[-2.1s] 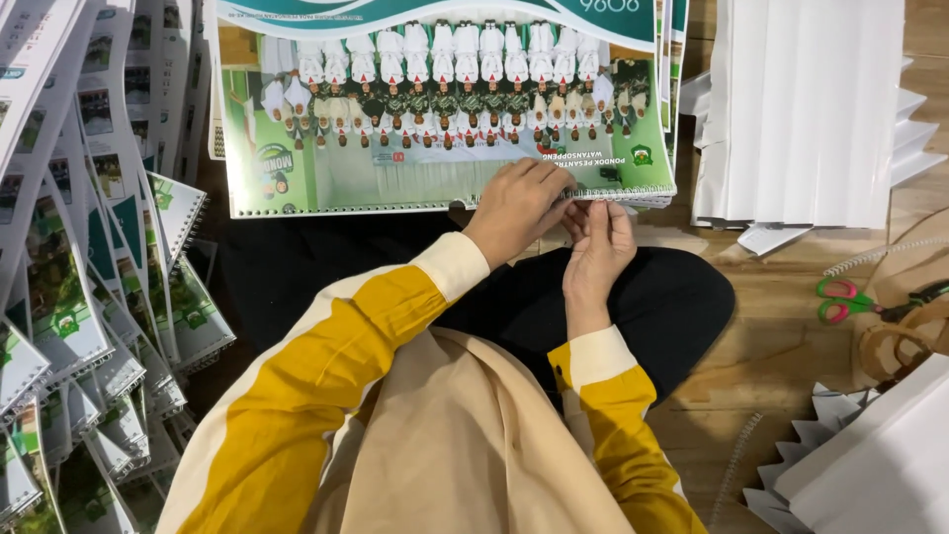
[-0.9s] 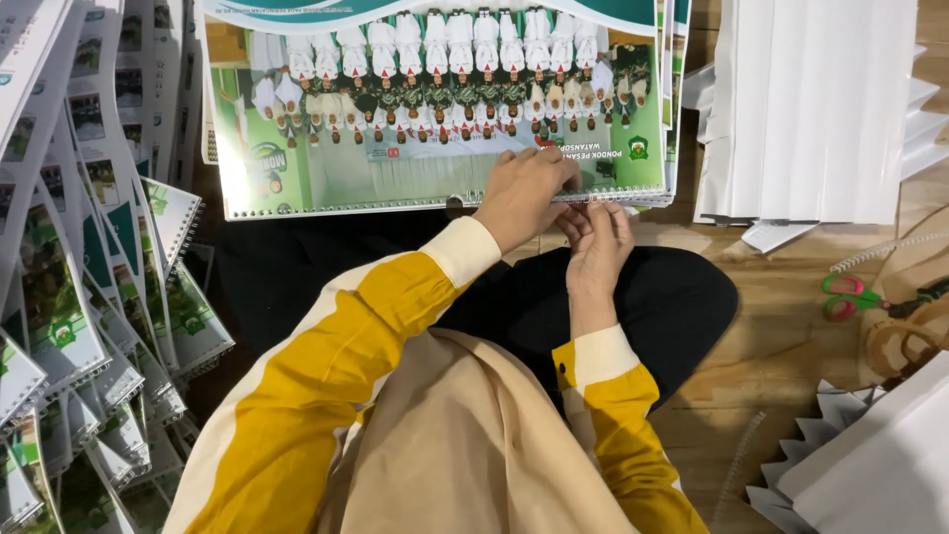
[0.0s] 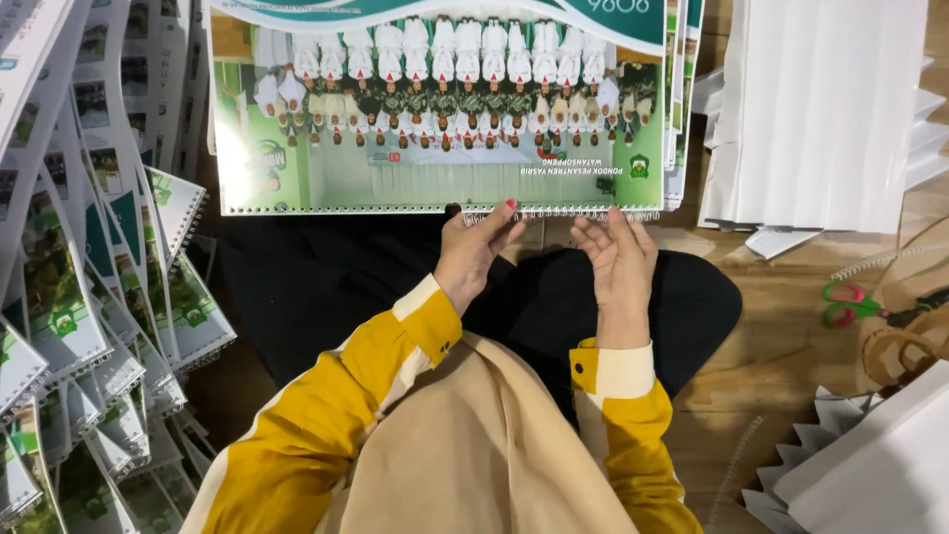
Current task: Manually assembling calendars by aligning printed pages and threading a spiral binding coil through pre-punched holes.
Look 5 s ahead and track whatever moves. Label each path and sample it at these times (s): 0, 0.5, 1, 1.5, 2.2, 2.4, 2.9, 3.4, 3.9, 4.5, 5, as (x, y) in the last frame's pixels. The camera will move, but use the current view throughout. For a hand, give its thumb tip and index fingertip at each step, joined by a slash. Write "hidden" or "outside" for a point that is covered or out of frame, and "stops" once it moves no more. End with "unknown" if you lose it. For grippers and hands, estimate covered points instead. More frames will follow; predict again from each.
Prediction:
white wire binding coil: (564, 214) (623, 272) (627, 264) (629, 263) (581, 261) (569, 244) (560, 215) stops
left hand: (514, 198)/(494, 208) (488, 214)/(481, 211) (469, 211)/(466, 208) (456, 205)/(463, 213) (523, 271)/(524, 250) (502, 244)/(508, 231) (499, 216)/(497, 212) (501, 205)/(497, 217) (503, 212)/(494, 211) (503, 205)/(475, 207) (505, 208)/(488, 217)
right hand: (611, 208)/(612, 217) (682, 216)/(683, 205) (659, 205)/(664, 196) (654, 205)/(663, 196) (632, 240)/(618, 226) (626, 235)/(616, 222) (620, 209)/(609, 213) (617, 200)/(610, 215) (623, 199)/(613, 218) (606, 206)/(610, 216) (599, 209)/(605, 209)

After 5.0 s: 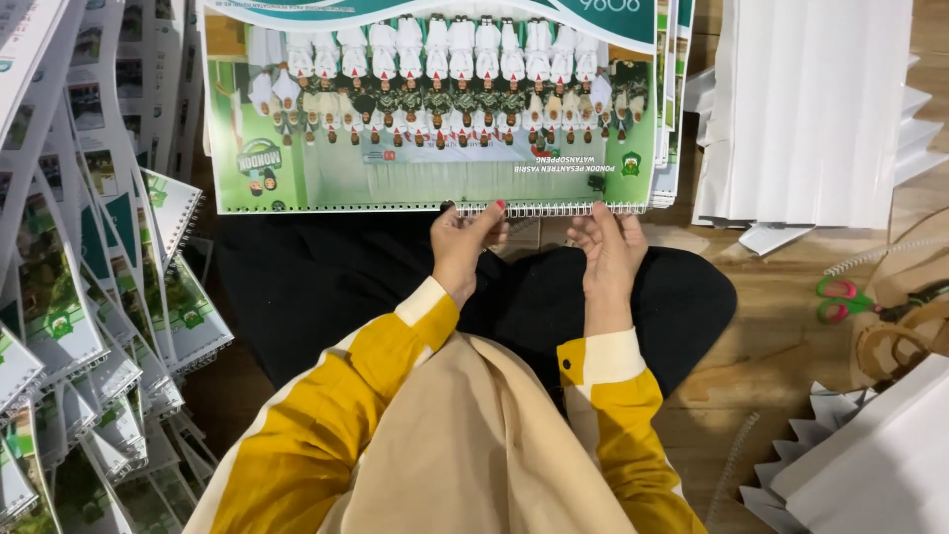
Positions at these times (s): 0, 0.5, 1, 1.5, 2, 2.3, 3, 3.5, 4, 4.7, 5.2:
calendar with white-robed group photo: (433, 90) (431, 92) (427, 90) (486, 103) (473, 95) (473, 95) (473, 95) (470, 96) (464, 93) (472, 90) (473, 90)
white wire binding coil: (552, 209) (552, 214) (545, 213) (608, 208) (582, 212) stops
white wire binding coil: hidden hidden hidden hidden (440, 272) (396, 261) (333, 248) (318, 222) (314, 214) (322, 214) (327, 216)
left hand: (503, 205)/(486, 215) (502, 199)/(486, 211) (492, 202)/(482, 215) (543, 197)/(517, 211) (406, 267)/(417, 260) (427, 303)/(431, 289) (345, 249)/(353, 235) (335, 222)/(345, 220) (332, 215)/(343, 220) (336, 212)/(348, 219) (341, 212)/(351, 216)
right hand: (597, 206)/(603, 206) (601, 210)/(601, 214) (610, 204)/(600, 220) (661, 211)/(649, 214) (486, 265)/(477, 248) (447, 262)/(453, 257) (453, 273)/(440, 287) (458, 219)/(448, 226) (449, 211)/(447, 232) (451, 208)/(458, 225) (450, 207)/(459, 222)

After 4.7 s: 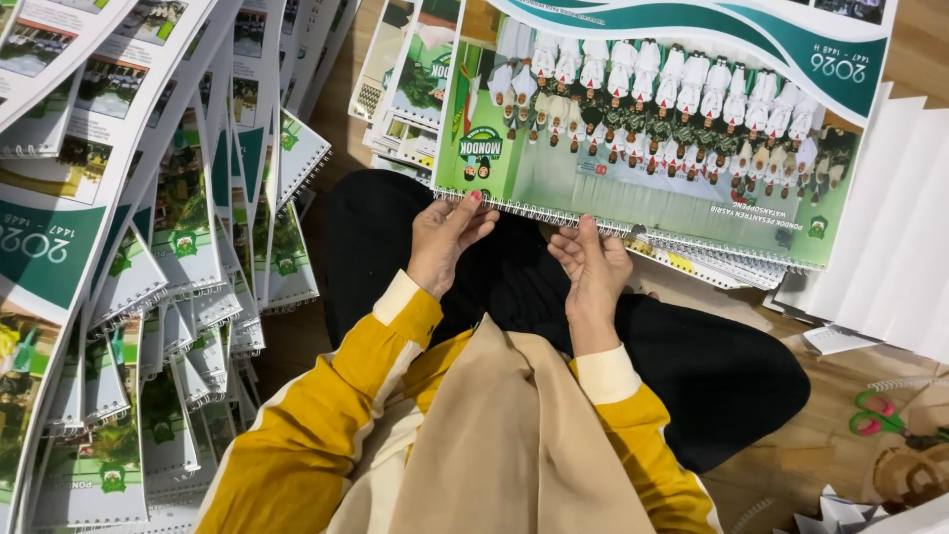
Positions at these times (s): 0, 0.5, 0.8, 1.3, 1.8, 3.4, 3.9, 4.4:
calendar with white-robed group photo: (655, 110) (655, 109) (654, 108) (651, 120) (655, 121) (369, 148) (148, 260) outside
white wire binding coil: (733, 252) (733, 252) (733, 252) (733, 252) (733, 252) outside hidden hidden
white wire binding coil: (528, 211) (530, 210) (525, 211) (525, 225) (525, 225) (33, 353) hidden hidden
left hand: (476, 195)/(477, 203) (479, 196)/(479, 201) (478, 197)/(470, 202) (476, 209)/(466, 213) (463, 196)/(458, 207) outside unknown
right hand: (588, 217)/(585, 233) (588, 216)/(587, 231) (590, 214)/(586, 232) (581, 229)/(579, 240) (600, 230)/(591, 245) (615, 347)/(624, 298) (596, 314)/(592, 289) (643, 294)/(632, 278)

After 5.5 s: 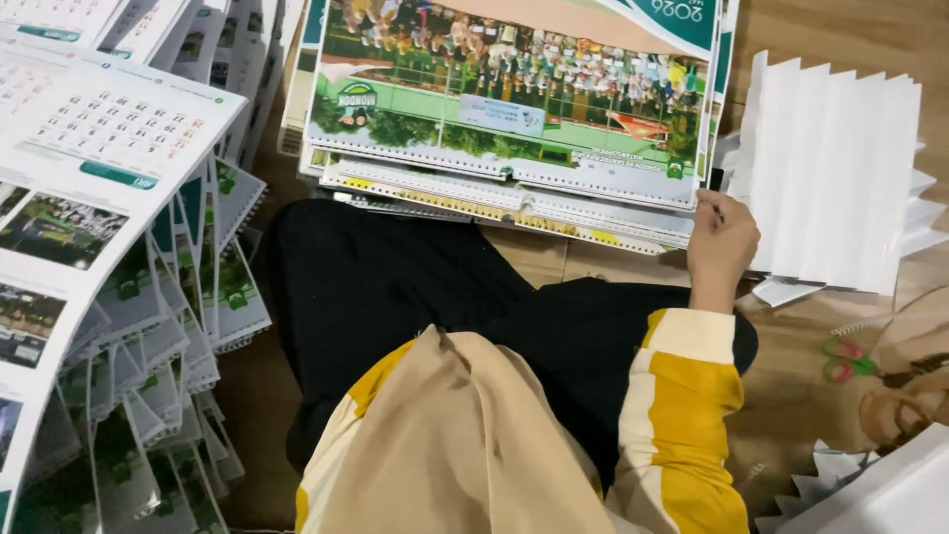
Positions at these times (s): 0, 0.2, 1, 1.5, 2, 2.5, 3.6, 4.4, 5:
calendar with white-robed group photo: (95, 243) (172, 201) (303, 107) stops
right hand: (713, 207)/(699, 193) (713, 209)/(705, 194) (716, 184)/(735, 173) (693, 186)/(724, 172) (710, 187)/(701, 176) (715, 218)/(707, 205) (708, 220)/(705, 208) (730, 191)/(729, 178) (729, 185)/(739, 166)

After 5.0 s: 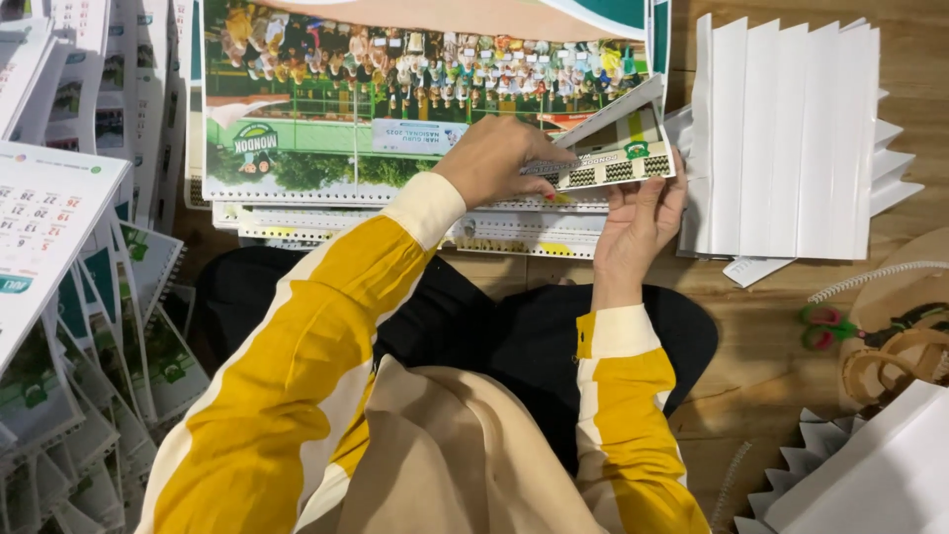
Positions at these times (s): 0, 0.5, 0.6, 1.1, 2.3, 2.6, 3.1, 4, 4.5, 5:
calendar page set with colorful crowd photo: (430, 86) (435, 74) (437, 73) (451, 76) (398, 73) (437, 75) (445, 56) (455, 88) (480, 53) outside
left hand: (562, 192)/(574, 160) (555, 158)/(561, 154) (557, 149)/(560, 146) (564, 129)/(565, 125) (457, 50)/(457, 64) (565, 211)/(570, 188) (510, 112)/(546, 96) (260, 181)/(243, 171) (275, 133)/(245, 79) unknown
right hand: (664, 178)/(674, 154) (636, 196)/(622, 195) (645, 195)/(622, 202) (664, 201)/(692, 194) (646, 189)/(638, 228) (641, 196)/(629, 193) (736, 180)/(644, 146) (607, 135)/(627, 142) (663, 92)/(668, 72) outside

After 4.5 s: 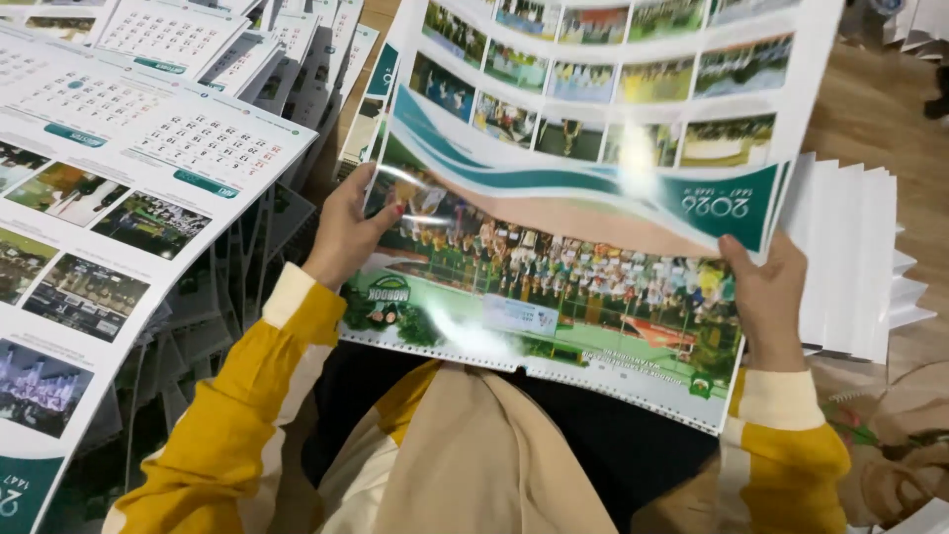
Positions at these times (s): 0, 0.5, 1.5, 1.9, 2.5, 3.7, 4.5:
calendar page set with colorful crowd photo: (578, 178) (670, 96) (569, 146) (552, 156) (571, 170) (536, 192) (531, 205)
right hand: (726, 237)/(732, 221) (847, 173)/(932, 178) (687, 313)/(703, 297) (665, 324)/(679, 312) (683, 320)/(689, 318) (680, 310)/(693, 293) (655, 348)/(708, 301)

